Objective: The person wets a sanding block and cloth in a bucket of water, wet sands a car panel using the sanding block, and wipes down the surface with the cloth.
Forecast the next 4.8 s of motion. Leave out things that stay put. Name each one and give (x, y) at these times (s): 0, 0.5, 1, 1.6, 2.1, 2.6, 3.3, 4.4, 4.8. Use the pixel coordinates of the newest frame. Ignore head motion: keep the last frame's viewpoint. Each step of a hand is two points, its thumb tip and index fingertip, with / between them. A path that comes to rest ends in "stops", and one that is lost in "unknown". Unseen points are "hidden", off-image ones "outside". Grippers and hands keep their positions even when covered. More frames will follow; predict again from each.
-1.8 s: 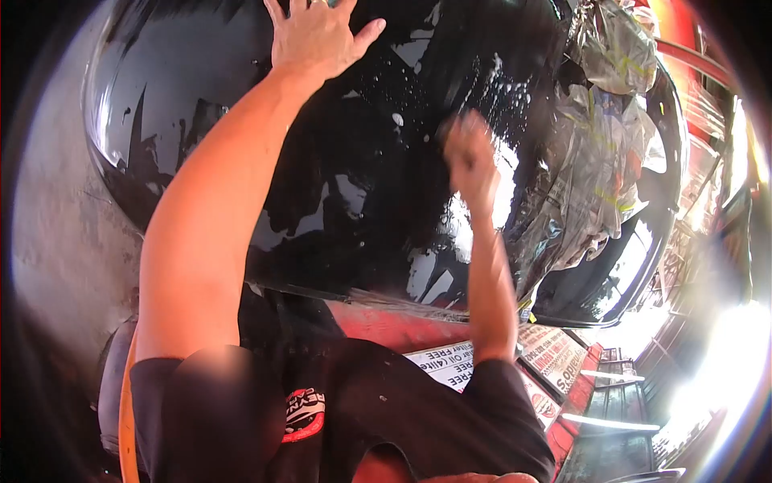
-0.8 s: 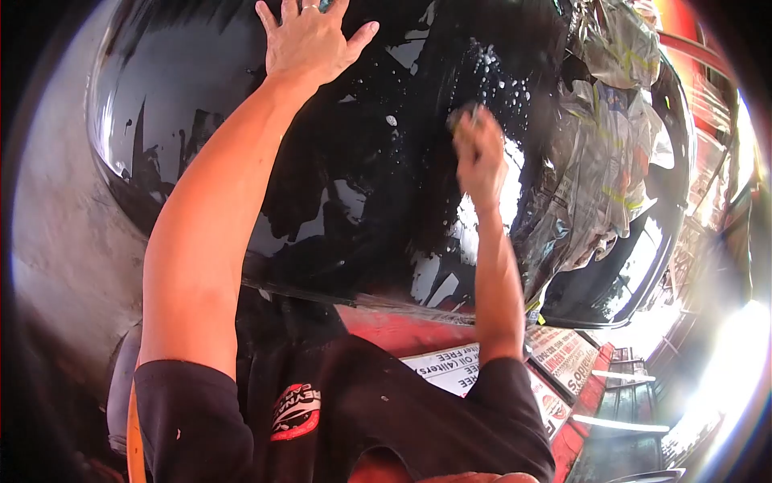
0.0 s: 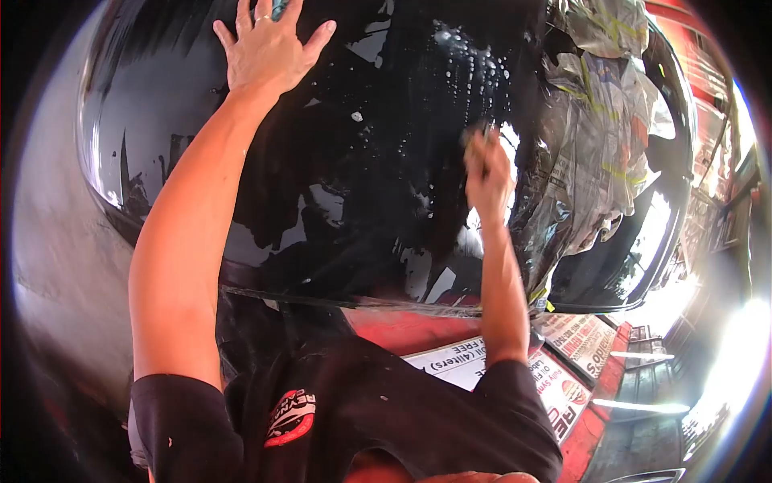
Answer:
sanding block wrapped in sandpaper: (476, 138) (506, 131) (520, 118) (479, 188) (472, 180) (461, 156) (430, 100) (417, 71) (441, 121)
right hand: (471, 155)/(474, 136) (496, 153)/(503, 137) (511, 136)/(518, 123) (476, 191)/(481, 175) (469, 186)/(474, 168) (464, 165)/(464, 148) (440, 112)/(438, 94) (421, 91)/(417, 72) (446, 140)/(442, 119)

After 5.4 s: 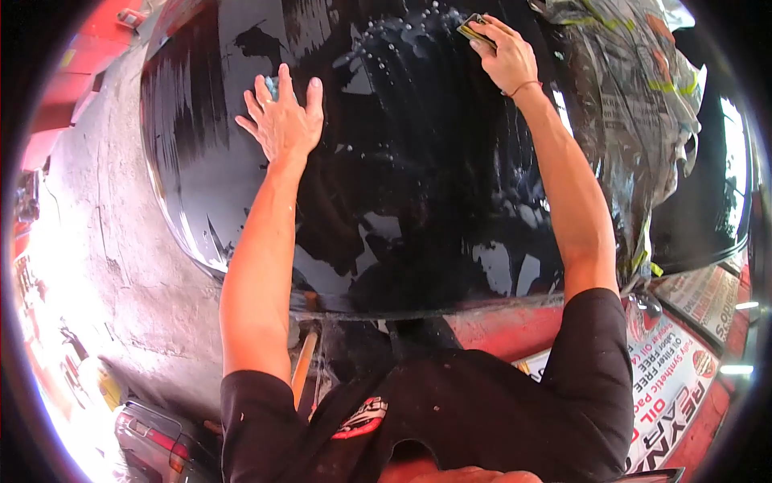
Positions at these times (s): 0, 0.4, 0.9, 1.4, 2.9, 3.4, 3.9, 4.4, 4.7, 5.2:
sanding block wrapped in sandpaper: (476, 30) (490, 49) (503, 41) (547, 102) (533, 176) (516, 179) (496, 151) (505, 164) (467, 54) (432, 69)
right hand: (482, 50)/(473, 34) (497, 71)/(491, 54) (507, 60)/(505, 43) (545, 120)/(549, 102) (532, 176)/(528, 159) (516, 179)/(509, 165) (501, 153)/(491, 135) (508, 157)/(498, 142) (473, 69)/(464, 51) (439, 84)/(428, 69)

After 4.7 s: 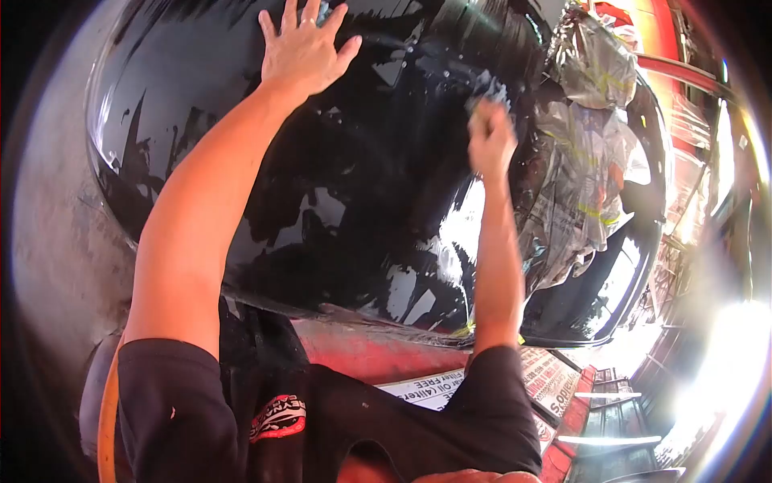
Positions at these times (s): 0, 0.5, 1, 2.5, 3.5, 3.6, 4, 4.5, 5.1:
sanding block wrapped in sandpaper: (479, 112) (451, 105) (423, 93) (432, 151) (449, 203) (455, 174) (398, 142) (388, 83) (379, 109)
light blue cloth: (322, 12) (322, 13) (322, 14) (325, 14) (322, 15) (323, 15) (323, 14) (323, 13) (351, 15)
left hand: (355, 38)/(339, 2) (349, 36)/(341, 4) (344, 31)/(340, 4) (347, 32)/(342, 3) (346, 34)/(343, 5) (346, 35)/(343, 5) (347, 34)/(342, 5) (346, 31)/(341, 4) (343, 35)/(362, 18)
right hand: (475, 125)/(478, 109) (447, 119)/(448, 102) (426, 101)/(425, 82) (440, 154)/(437, 140) (454, 203)/(457, 185) (455, 184)/(457, 166) (414, 141)/(410, 123) (392, 97)/(393, 75) (370, 126)/(380, 103)

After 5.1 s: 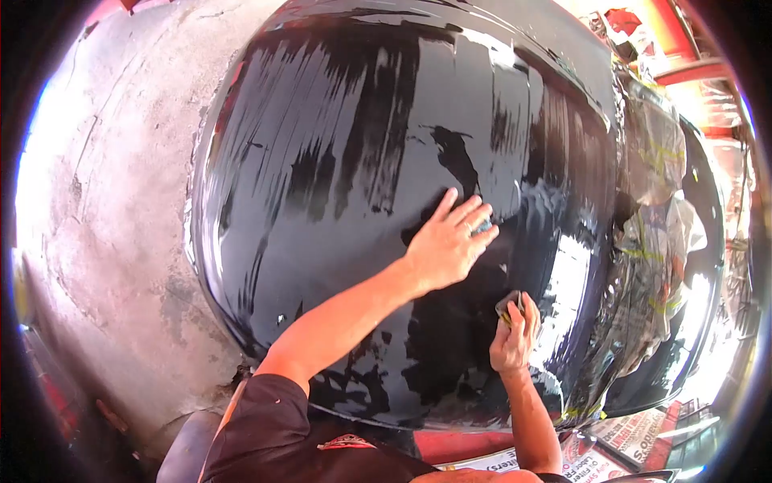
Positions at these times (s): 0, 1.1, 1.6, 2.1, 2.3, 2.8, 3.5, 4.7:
sanding block wrapped in sandpaper: (510, 307) (509, 308) (512, 306) (431, 142) (446, 73) (410, 129) (439, 84) (397, 127)
light blue cloth: (481, 225) (460, 223) (449, 204) (513, 155) (465, 127) (352, 82) (360, 83) (360, 83)
left hand: (480, 250)/(492, 228) (469, 231)/(477, 210) (464, 197)/(462, 189) (531, 138)/(505, 147) (479, 101)/(458, 109) (379, 96)/(368, 77) (374, 99)/(374, 83) (365, 96)/(375, 84)
right hand: (504, 319)/(512, 304) (506, 322)/(513, 303) (507, 323)/(514, 302) (434, 158)/(439, 137) (448, 87)/(450, 69) (423, 140)/(412, 113) (443, 98)/(434, 82) (414, 122)/(398, 104)

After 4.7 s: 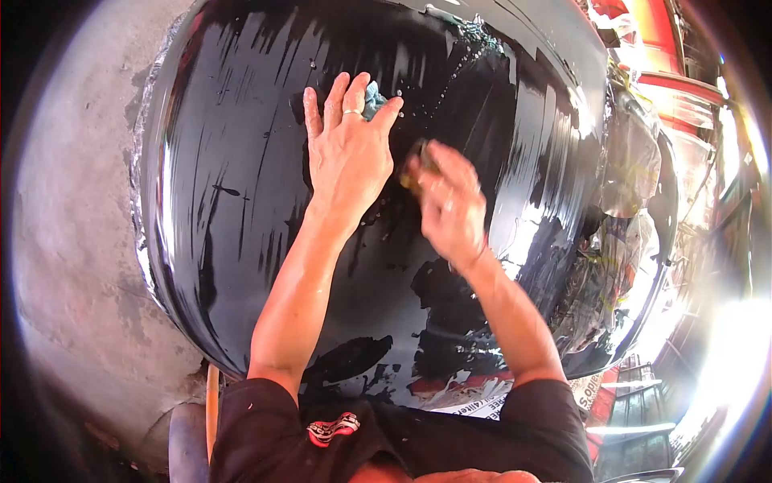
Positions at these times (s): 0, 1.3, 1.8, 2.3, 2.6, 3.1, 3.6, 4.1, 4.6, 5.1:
sanding block wrapped in sandpaper: (417, 168) (502, 147) (469, 224) (465, 186) (480, 117) (448, 177) (453, 187) (432, 221) (469, 179) (459, 234)
light blue cloth: (373, 100) (372, 100) (372, 101) (376, 104) (376, 102) (376, 101) (376, 104) (376, 100) (374, 98) (314, 216)
left hand: (380, 122)/(393, 104) (382, 120)/(396, 98) (402, 128)/(399, 99) (397, 127)/(403, 104) (396, 127)/(405, 106) (395, 130)/(402, 109) (393, 131)/(401, 111) (390, 126)/(399, 106) (392, 126)/(397, 105) (386, 120)/(395, 102)
right hand: (436, 162)/(423, 139) (497, 172)/(502, 146) (484, 225)/(479, 199) (478, 184)/(473, 158) (482, 134)/(482, 106) (461, 182)/(452, 155) (463, 199)/(450, 178) (448, 221)/(427, 203) (471, 194)/(459, 176) (462, 241)/(460, 222)

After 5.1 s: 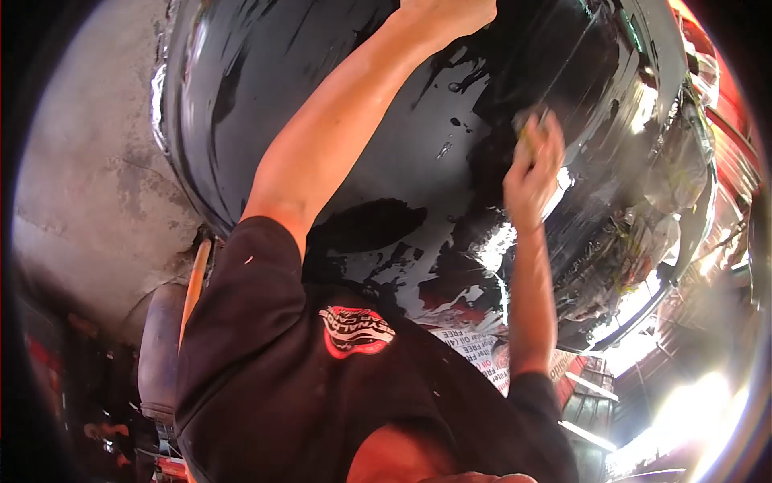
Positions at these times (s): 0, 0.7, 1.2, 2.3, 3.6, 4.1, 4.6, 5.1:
sanding block wrapped in sandpaper: (531, 123) (512, 154) (512, 151) (497, 212) (583, 46) (548, 138) (537, 181) (528, 180)
light blue cloth: (393, 33) (269, 199) (439, 290) (426, 295) (513, 279) (516, 277) (510, 278) (509, 283)
left hand: outside (289, 214)/(297, 184) (428, 302)/(453, 291) (489, 226)/(516, 193) (564, 56)/(578, 41) (533, 137)/(568, 128) (527, 171)/(563, 169) (519, 174)/(545, 168)
right hand: (531, 133)/(536, 110) (505, 167)/(514, 151) (510, 162)/(517, 140) (419, 302)/(432, 295) (521, 292)/(506, 261) (525, 294)/(508, 260) (517, 298)/(501, 261) (512, 306)/(502, 269)

